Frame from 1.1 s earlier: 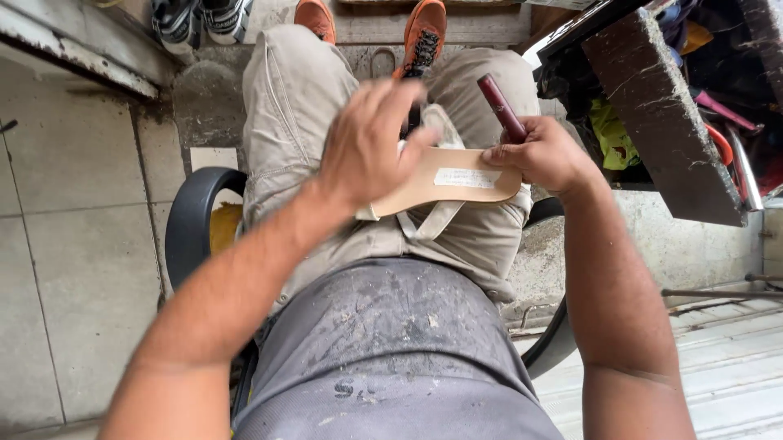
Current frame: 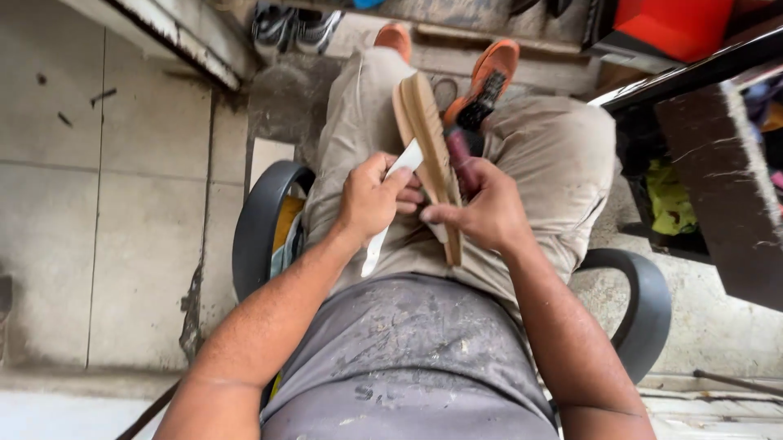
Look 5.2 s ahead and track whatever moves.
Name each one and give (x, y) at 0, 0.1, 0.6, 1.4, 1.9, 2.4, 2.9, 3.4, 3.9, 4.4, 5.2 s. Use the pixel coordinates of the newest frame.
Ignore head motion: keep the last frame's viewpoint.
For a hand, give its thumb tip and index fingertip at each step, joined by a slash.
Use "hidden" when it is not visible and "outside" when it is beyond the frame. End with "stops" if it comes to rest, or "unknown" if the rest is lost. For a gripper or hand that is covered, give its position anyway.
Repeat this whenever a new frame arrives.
tan-soled sandal with white straps: (433, 165) (433, 163) (453, 106) (411, 49) (428, 50) (419, 58) (426, 32) (425, 31) (417, 31) (418, 34) (431, 53)
knife with dark red handle: (461, 161) (460, 170) (504, 116) (441, 93) (449, 91) (532, 90) (476, 120) (495, 80) (479, 69) (476, 84) (464, 123)
left hand: (407, 169)/(410, 170) (411, 170)/(414, 170) (452, 151)/(458, 133) (379, 145)/(386, 125) (415, 137)/(412, 136) (414, 117)/(411, 86) (419, 96)/(419, 74) (404, 136)/(418, 64) (407, 164)/(415, 64) (407, 173)/(412, 69) (409, 178)/(413, 72)
right hand: (415, 212)/(455, 190) (432, 208)/(464, 200) (504, 131)/(530, 132) (442, 79)/(463, 93) (459, 77)/(475, 92) (497, 83)/(500, 109) (422, 135)/(439, 122) (446, 85)/(463, 73) (428, 80)/(447, 70) (423, 96)/(436, 93) (414, 147)/(423, 138)

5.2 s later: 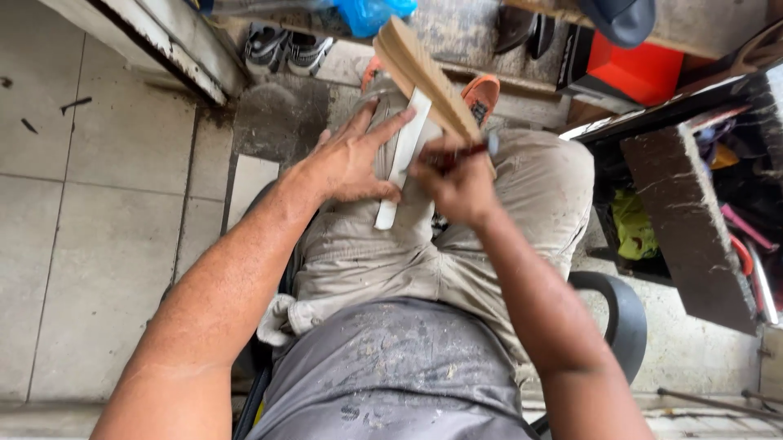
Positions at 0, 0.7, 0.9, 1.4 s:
tan-soled sandal with white straps: (433, 88) (419, 71) (422, 81) (428, 89)
knife with dark red handle: (460, 153) (466, 108) (456, 131) (460, 158)
right hand: (411, 173)/(420, 166) (422, 120)/(438, 113) (415, 154)/(425, 142) (410, 172)/(423, 167)

